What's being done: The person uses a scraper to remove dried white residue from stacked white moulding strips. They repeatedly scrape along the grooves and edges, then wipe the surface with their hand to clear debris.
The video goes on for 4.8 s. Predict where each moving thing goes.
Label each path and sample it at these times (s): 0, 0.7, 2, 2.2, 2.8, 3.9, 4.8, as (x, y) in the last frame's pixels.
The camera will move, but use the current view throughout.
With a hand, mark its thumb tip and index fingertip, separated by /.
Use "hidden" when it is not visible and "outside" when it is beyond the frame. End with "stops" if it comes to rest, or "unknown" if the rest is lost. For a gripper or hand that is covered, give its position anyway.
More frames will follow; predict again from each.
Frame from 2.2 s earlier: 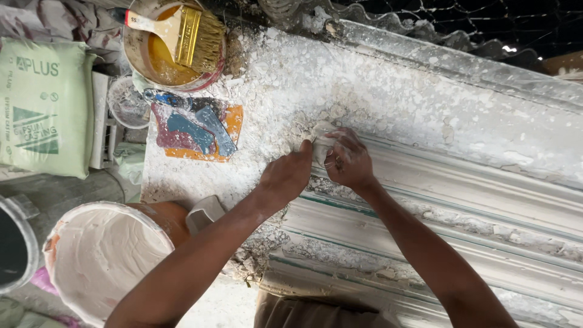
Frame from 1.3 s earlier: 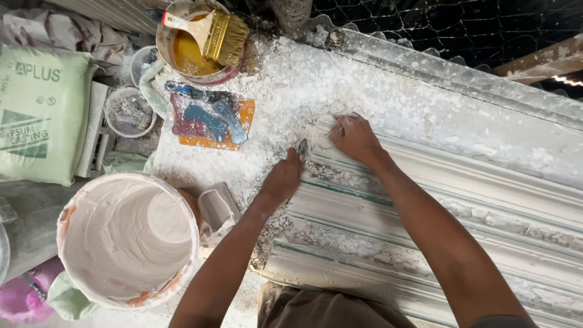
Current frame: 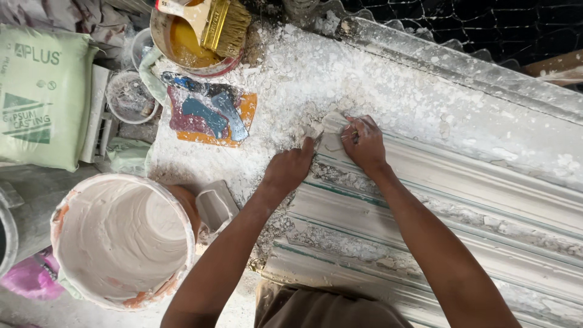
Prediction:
metal scraper with purple handle: (315, 144) (309, 139) (324, 118) (326, 117) (326, 124) (303, 168) (356, 274)
left hand: (303, 159)/(307, 141) (328, 132)/(323, 119) (328, 131)/(324, 123) (337, 127)/(319, 108) (338, 130)/(310, 109) (299, 181)/(299, 178) (321, 282)/(316, 281)
right hand: (347, 126)/(351, 133) (348, 132)/(347, 122) (335, 137)/(342, 134) (341, 138)/(345, 130) (342, 140)/(345, 133) (354, 143)/(358, 134) (368, 298)/(363, 268)

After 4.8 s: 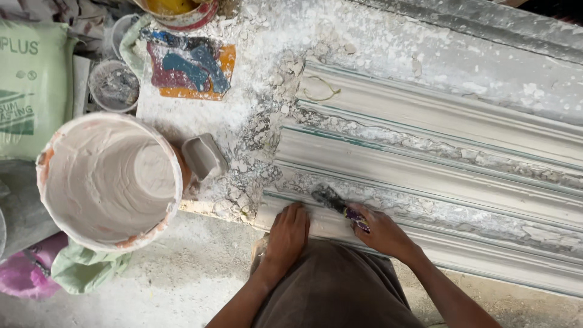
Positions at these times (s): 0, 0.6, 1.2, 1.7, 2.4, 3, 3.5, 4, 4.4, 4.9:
metal scraper with purple handle: (341, 206) (360, 206) (339, 200) (324, 202) (334, 195) (323, 193) (417, 213) (558, 249) (560, 251) outside
left hand: (307, 215)/(303, 216) (340, 214)/(339, 210) (347, 211)/(342, 201) (299, 208)/(309, 199) (317, 189)/(330, 187) (305, 186)/(316, 183) (402, 212)/(406, 200) (541, 246)/(542, 234) (548, 249)/(549, 238) outside
right hand: (352, 224)/(347, 200) (371, 215)/(357, 203) (346, 258)/(345, 214) (409, 247)/(450, 231) (415, 250)/(475, 264) (418, 260)/(475, 266) (413, 257)/(466, 263) (448, 279)/(477, 266) (567, 290)/outside outside

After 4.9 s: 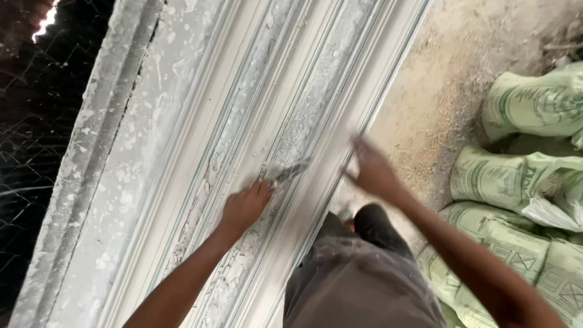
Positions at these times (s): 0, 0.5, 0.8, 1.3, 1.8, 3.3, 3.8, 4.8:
metal scraper with purple handle: (281, 179) outside outside outside outside outside outside outside
left hand: (271, 194)/(264, 183) outside outside outside outside outside outside outside
right hand: (339, 172)/(350, 137) (372, 106)/(393, 51) outside outside outside outside outside outside

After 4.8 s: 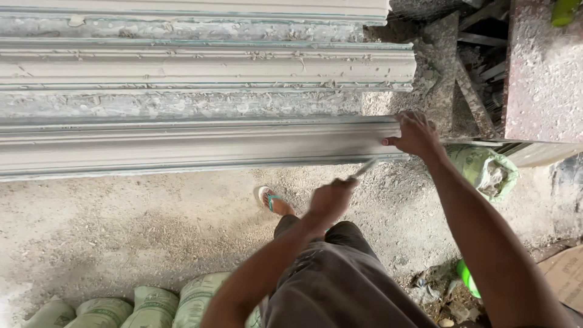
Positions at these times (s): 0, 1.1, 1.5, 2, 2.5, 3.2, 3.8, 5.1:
metal scraper with purple handle: (358, 173) (365, 186) (394, 177) (319, 202) (269, 179) (205, 189) (43, 194) outside
left hand: (349, 190)/(355, 185) (353, 204)/(359, 201) (384, 190)/(389, 190) (344, 220)/(325, 212) (299, 187)/(277, 184) (233, 193)/(215, 187) (73, 198)/(55, 195) outside
right hand: (383, 141)/(395, 117) (374, 140)/(386, 112) (374, 140)/(387, 110) (368, 145)/(362, 116) (309, 152)/(294, 137) (293, 156)/(276, 142) (113, 168)/(81, 153) outside

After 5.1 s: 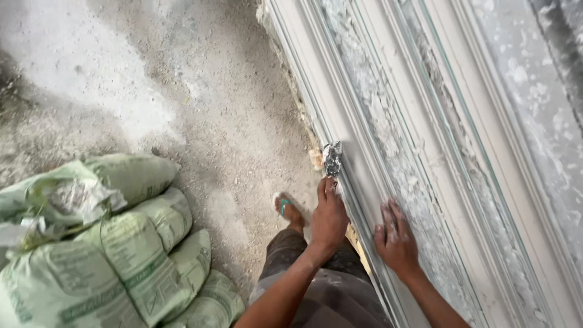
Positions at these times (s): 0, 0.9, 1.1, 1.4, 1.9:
metal scraper with purple handle: (332, 169) (276, 44) outside outside outside
left hand: (339, 198)/(332, 179) (278, 71)/(275, 58) outside outside outside
right hand: (379, 226)/(383, 205) (313, 41)/(312, 19) outside outside outside

